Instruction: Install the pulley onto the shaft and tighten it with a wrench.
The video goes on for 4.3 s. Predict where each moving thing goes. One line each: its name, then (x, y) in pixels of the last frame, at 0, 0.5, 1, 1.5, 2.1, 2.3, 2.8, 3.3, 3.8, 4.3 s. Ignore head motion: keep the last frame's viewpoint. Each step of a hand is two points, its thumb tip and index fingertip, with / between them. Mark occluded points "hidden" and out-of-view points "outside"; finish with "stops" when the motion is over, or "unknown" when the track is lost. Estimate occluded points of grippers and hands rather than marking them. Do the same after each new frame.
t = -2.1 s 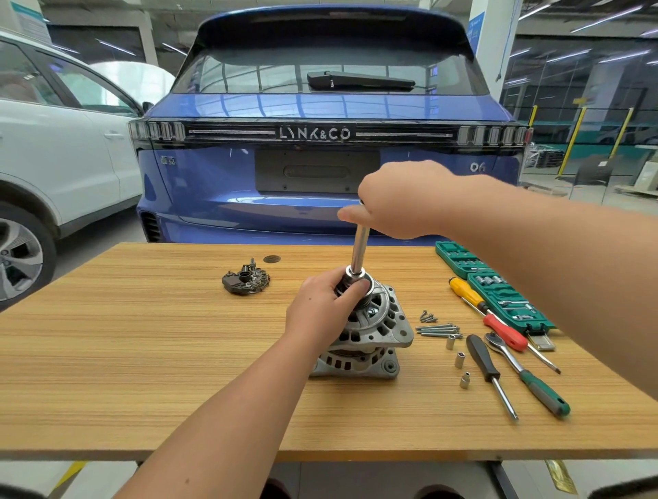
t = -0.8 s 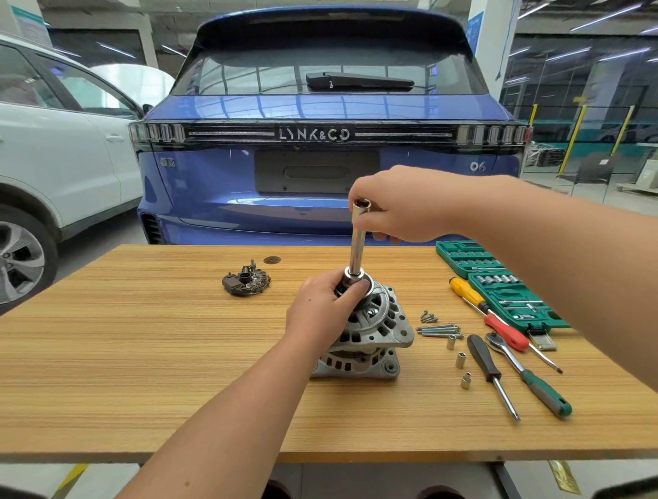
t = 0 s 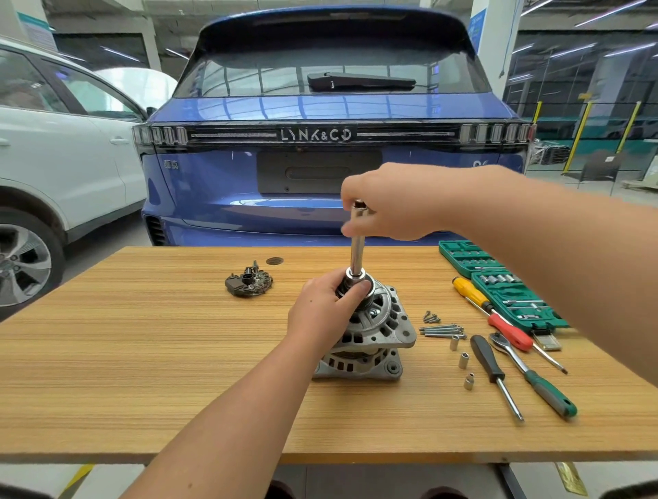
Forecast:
silver alternator with pulley: (364, 331) (363, 331) (362, 330) (362, 331) (358, 329) (360, 330) (354, 333) (356, 328) (358, 331) (344, 331)
left hand: (365, 277)/(366, 283) (364, 277)/(366, 284) (366, 277)/(368, 284) (384, 294)/(368, 275) (371, 313)/(359, 287) (374, 311)/(363, 283) (378, 305)/(363, 279) (375, 311)/(370, 283) (376, 315)/(366, 289) (375, 302)/(377, 281)
right hand: (341, 219)/(360, 213) (338, 208)/(381, 211) (338, 210)/(368, 217) (342, 203)/(326, 226) (343, 206)/(359, 231) (343, 207)/(359, 230) (348, 201)/(356, 232) (338, 209)/(332, 242) (351, 207)/(362, 231) (350, 203)/(359, 231)

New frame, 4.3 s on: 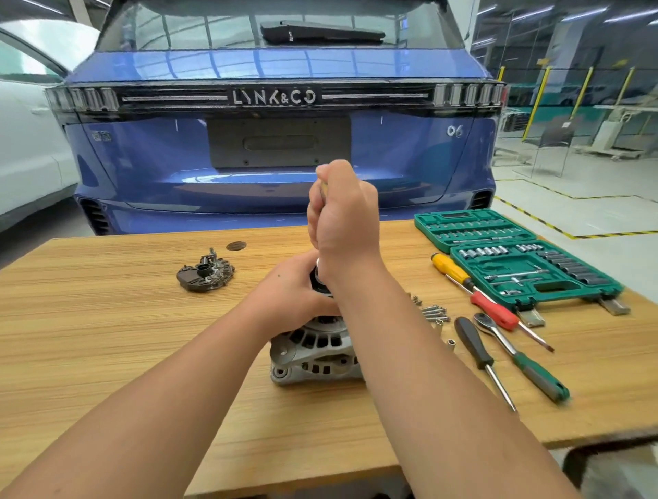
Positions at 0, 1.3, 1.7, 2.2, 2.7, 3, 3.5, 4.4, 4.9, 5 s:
silver alternator with pulley: (317, 337) (324, 335) (330, 331) (332, 326) (333, 326) (330, 323) (330, 323) (329, 332) (329, 337) (329, 331)
chrome socket wrench with extension bar: (324, 228) (321, 226) (324, 217) (407, 200) (445, 260) stops
left hand: (353, 298)/(353, 272) (352, 305)/(342, 280) (354, 307)/(348, 271) (355, 309)/(349, 260) (354, 309)/(346, 260) (351, 309)/(344, 261) (306, 238)/(309, 247) (306, 269)/(308, 319) (300, 277)/(304, 295) (301, 278)/(308, 298)
right hand: (316, 177)/(328, 214) (314, 176)/(336, 213) (312, 161)/(336, 193) (407, 137)/(411, 168) (445, 215)/(443, 231) (449, 217)/(440, 229) (348, 248)/(352, 259) (349, 259)/(355, 290) (358, 274)/(364, 281) (356, 272)/(360, 276)

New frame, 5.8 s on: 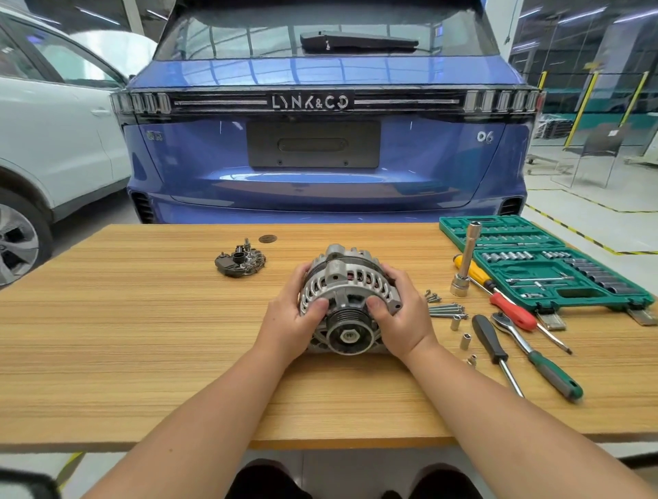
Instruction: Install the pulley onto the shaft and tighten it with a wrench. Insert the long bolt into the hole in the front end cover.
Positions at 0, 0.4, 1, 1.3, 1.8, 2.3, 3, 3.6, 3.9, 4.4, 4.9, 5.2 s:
silver alternator with pulley: (349, 300) (349, 302) (326, 312) (319, 304) (326, 301) (335, 323) (340, 337) (350, 331) (349, 326) (350, 321) (345, 307) (346, 307)
left hand: (327, 297)/(321, 265) (342, 303)/(316, 254) (348, 305)/(293, 268) (356, 341)/(280, 296) (355, 345)/(353, 313) (298, 278)/(274, 266) (307, 308)/(296, 277) (320, 269)/(328, 304) (321, 268)/(331, 303) (309, 283)/(320, 310) (308, 264)/(308, 309) (308, 266)/(315, 302)
right hand: (363, 290)/(378, 264) (365, 291)/(380, 260) (332, 268)/(351, 283) (305, 254)/(348, 249) (311, 272)/(380, 240) (331, 310)/(347, 263) (363, 313)/(367, 282) (368, 268)/(361, 309) (372, 267)/(364, 301) (384, 285)/(374, 300) (369, 263)/(367, 298) (375, 260)/(368, 297)

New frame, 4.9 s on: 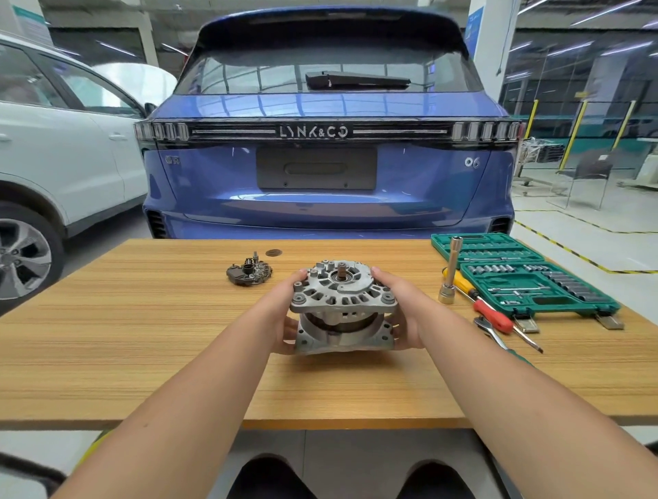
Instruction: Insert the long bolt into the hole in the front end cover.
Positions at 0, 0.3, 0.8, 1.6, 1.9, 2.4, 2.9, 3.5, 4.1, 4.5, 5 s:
long steel bolt: hidden hidden hidden (428, 319) (428, 316) (401, 258) (341, 284) (336, 287) (337, 319) stops
left hand: (311, 271)/(311, 311) (311, 273)/(317, 305) (310, 275)/(317, 298) (319, 274)/(325, 299) (318, 274)/(325, 299) (317, 279)/(330, 302) (314, 275)/(331, 301) (312, 275)/(330, 303) (314, 277)/(331, 306) (305, 267)/(320, 304) (317, 287)/(321, 298)
right hand: (364, 270)/(363, 302) (368, 268)/(363, 301) (451, 304)/(446, 307) (456, 321)/(447, 321) (448, 313)/(447, 315) (416, 239)/(409, 231) (344, 263)/(331, 263) (336, 265)/(322, 267) (339, 292)/(328, 296) (350, 275)/(343, 275) (456, 316)/(440, 316)

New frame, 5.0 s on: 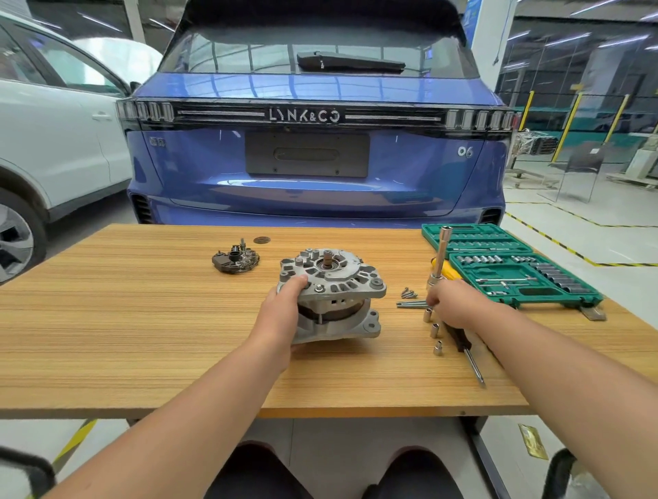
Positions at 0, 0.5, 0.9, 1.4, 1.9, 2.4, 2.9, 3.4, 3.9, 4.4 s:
long steel bolt: (413, 307) (413, 308) (423, 288) (344, 270) (333, 282) (328, 278) (327, 307) (331, 307) hidden hidden
left hand: (302, 275)/(307, 286) (295, 259)/(295, 276) (294, 264)/(299, 277) (316, 268)/(309, 277) (302, 263)/(307, 275) (300, 265)/(309, 279) (300, 260)/(313, 278) (311, 276)/(302, 273) (292, 256)/(290, 279) (304, 261)/(294, 273)
right hand: (443, 305)/(427, 305) (442, 310)/(430, 311) (429, 271)/(422, 271) (352, 249)/(349, 246) (338, 262)/(332, 260) (328, 260)/(321, 256) (327, 284)/(322, 285) (356, 253)/(354, 253) (443, 304)/(430, 304) (436, 302)/(430, 305)

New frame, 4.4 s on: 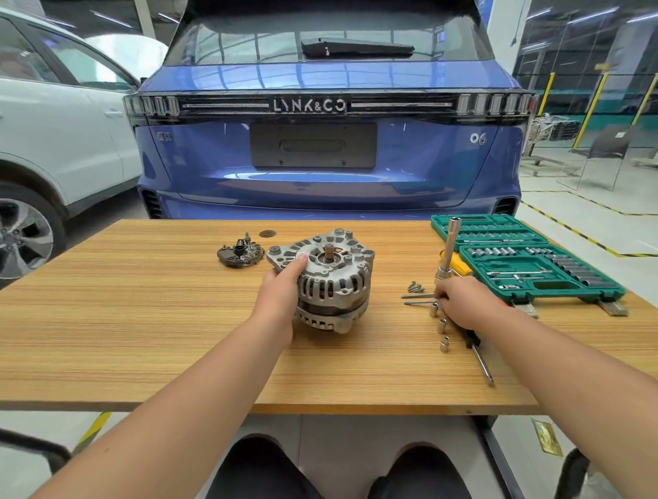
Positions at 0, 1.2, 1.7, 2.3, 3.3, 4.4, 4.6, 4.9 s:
long steel bolt: (422, 303) (327, 278) (327, 300) (333, 301) (307, 297) hidden hidden hidden
long steel bolt: (418, 296) hidden hidden hidden (419, 297) (400, 244) (352, 258) (336, 271)
left hand: (305, 255)/(296, 267) (314, 251)/(299, 267) (315, 250)/(296, 264) (320, 253)/(287, 272) (291, 238)/(301, 268) (308, 257)/(307, 270) stops
right hand: (444, 296)/(437, 299) (337, 256)/(339, 251) (328, 282)/(338, 280) (331, 286)/(342, 284) (446, 294)/(432, 290) (408, 216)/(411, 212) (352, 225)/(354, 224) (333, 247)/(333, 243)

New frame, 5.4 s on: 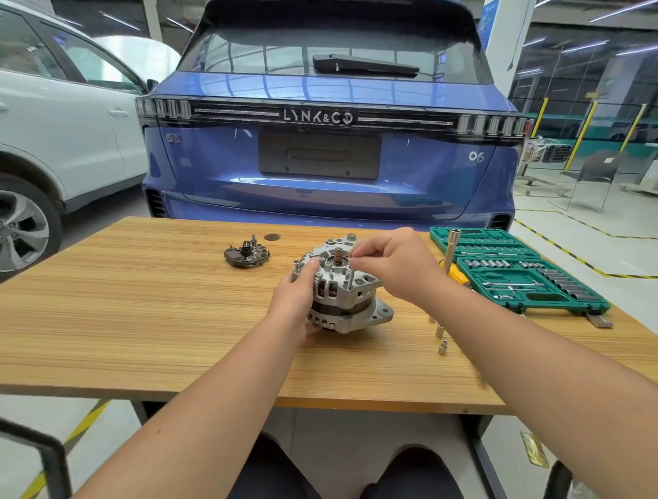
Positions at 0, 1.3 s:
long steel bolt: (351, 281) (350, 304)
right hand: (351, 259)/(348, 257) (361, 280)/(344, 280)

